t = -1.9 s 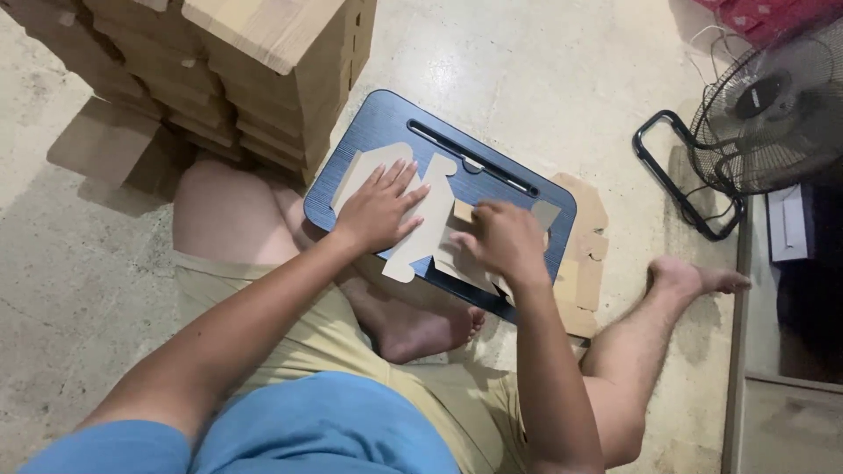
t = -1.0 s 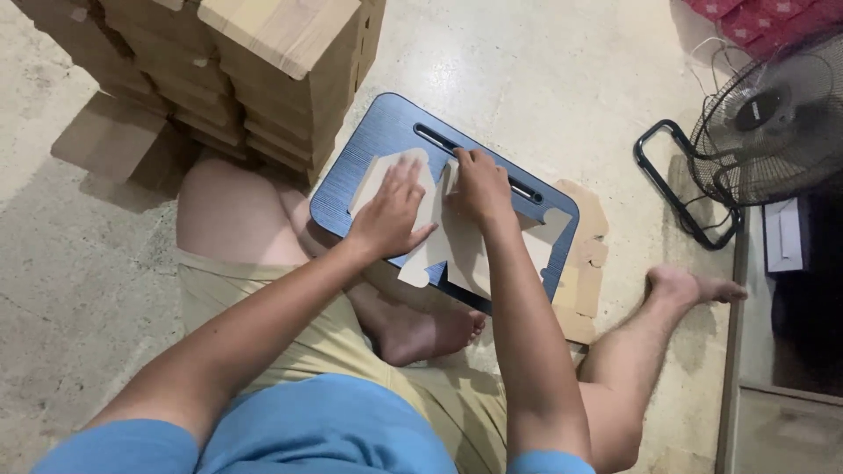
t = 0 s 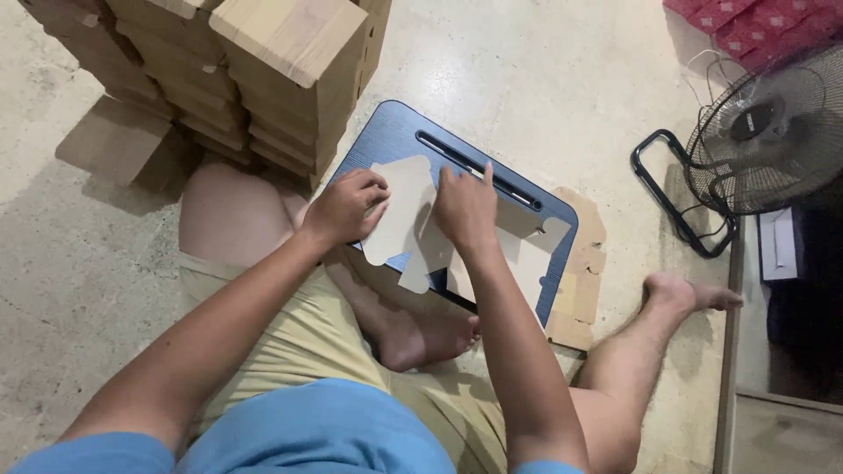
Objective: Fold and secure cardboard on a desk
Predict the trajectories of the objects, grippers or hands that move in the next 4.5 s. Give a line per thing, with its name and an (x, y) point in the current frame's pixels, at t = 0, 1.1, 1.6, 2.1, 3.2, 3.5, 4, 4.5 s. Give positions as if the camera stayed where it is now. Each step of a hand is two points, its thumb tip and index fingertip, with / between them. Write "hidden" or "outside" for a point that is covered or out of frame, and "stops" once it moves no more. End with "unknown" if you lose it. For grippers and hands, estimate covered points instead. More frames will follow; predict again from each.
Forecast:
left hand: (386, 203)/(386, 200) (382, 193)/(379, 198) (375, 189)/(378, 194) (380, 174)/(376, 193) (383, 184)/(379, 191) (377, 175)/(374, 191) (455, 321)/(485, 291) (486, 256)/(488, 259)
right hand: (444, 191)/(447, 179) (410, 215)/(405, 196) (384, 280)/(379, 230) (394, 236)/(408, 194) (430, 254)/(444, 210) (463, 286)/(472, 212) (523, 319)/(524, 296) (529, 276)/(531, 273)

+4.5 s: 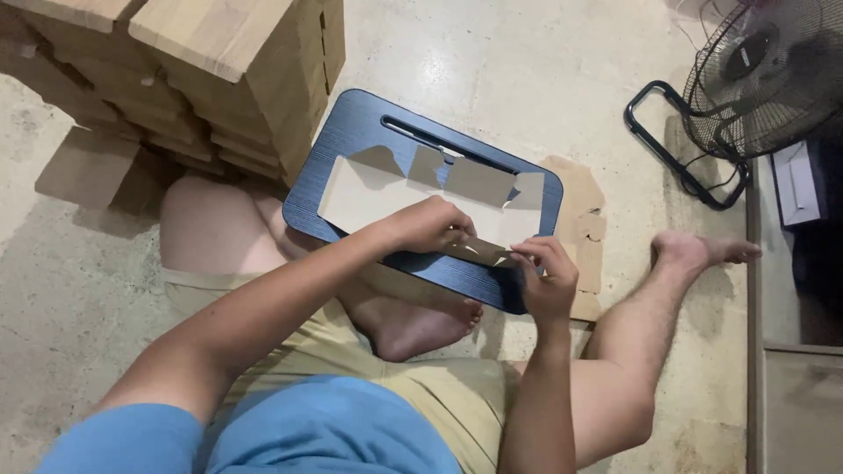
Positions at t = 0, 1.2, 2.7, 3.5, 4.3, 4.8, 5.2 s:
brown folding cardboard box: (437, 204) (431, 203) (430, 195) (429, 195) (439, 193) (446, 192) (450, 190)
left hand: (467, 236)/(471, 238) (464, 238)/(473, 241) (444, 229)/(453, 227) (420, 226)/(421, 208) (431, 220)/(429, 215) (435, 231)/(439, 227) (423, 199)/(426, 205)
right hand: (510, 250)/(510, 247) (477, 228)/(481, 241) (478, 236)/(488, 238) (472, 244)/(477, 240) (475, 240)/(470, 237) (470, 242)/(464, 240) (445, 273)/(441, 254)

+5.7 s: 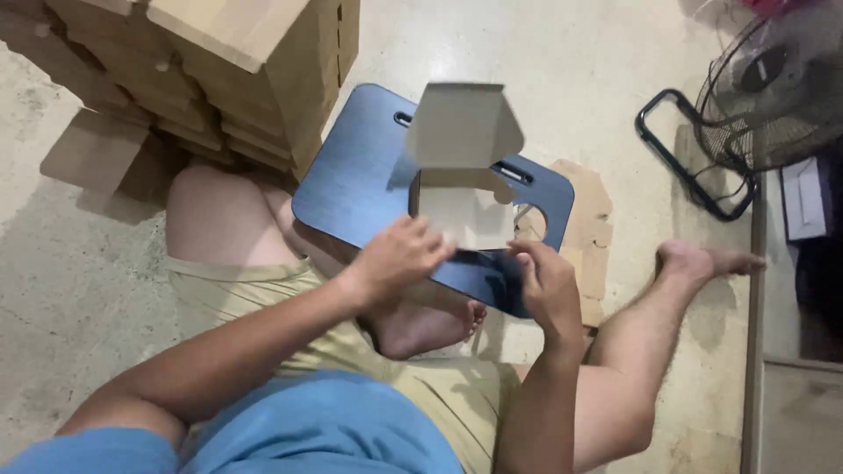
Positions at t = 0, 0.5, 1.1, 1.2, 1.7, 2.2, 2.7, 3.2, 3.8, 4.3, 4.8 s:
brown folding cardboard box: (464, 178) (465, 177) (470, 182) (475, 192) (482, 183) (482, 189) (484, 196) (484, 197) (483, 194) (481, 198) (460, 197)
left hand: (444, 260)/(449, 248) (428, 248)/(431, 246) (370, 236)/(369, 226) (381, 229)/(374, 221) (417, 204)/(411, 199) (428, 209)/(424, 207) (425, 203)/(427, 201) (431, 204)/(428, 207) (429, 207)/(425, 204) (437, 215)/(431, 213) (454, 255)/(427, 184)
right hand: (521, 252)/(507, 245) (469, 263)/(448, 248) (456, 233)/(450, 227) (456, 230)/(445, 218) (457, 222)/(441, 215) (446, 218)/(436, 216) (498, 224)/(493, 220) (477, 224)/(470, 219) (476, 224)/(470, 222) (456, 219)/(448, 215) (475, 219)/(470, 216)

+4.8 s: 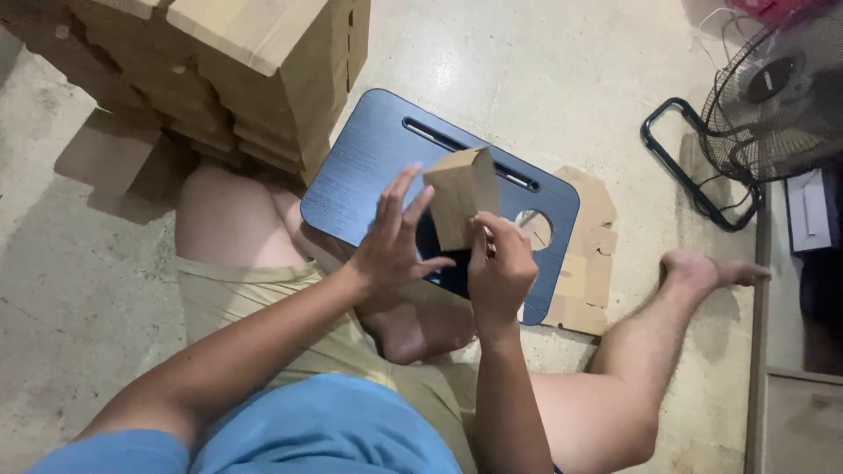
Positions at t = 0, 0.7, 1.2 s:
brown folding cardboard box: (466, 200) (469, 236) (474, 271)
left hand: (459, 258)/(434, 187) (424, 275)/(450, 191) (436, 310)/(488, 242)
right hand: (480, 222)/(476, 219) (521, 270)/(533, 260) (504, 275)/(525, 266)

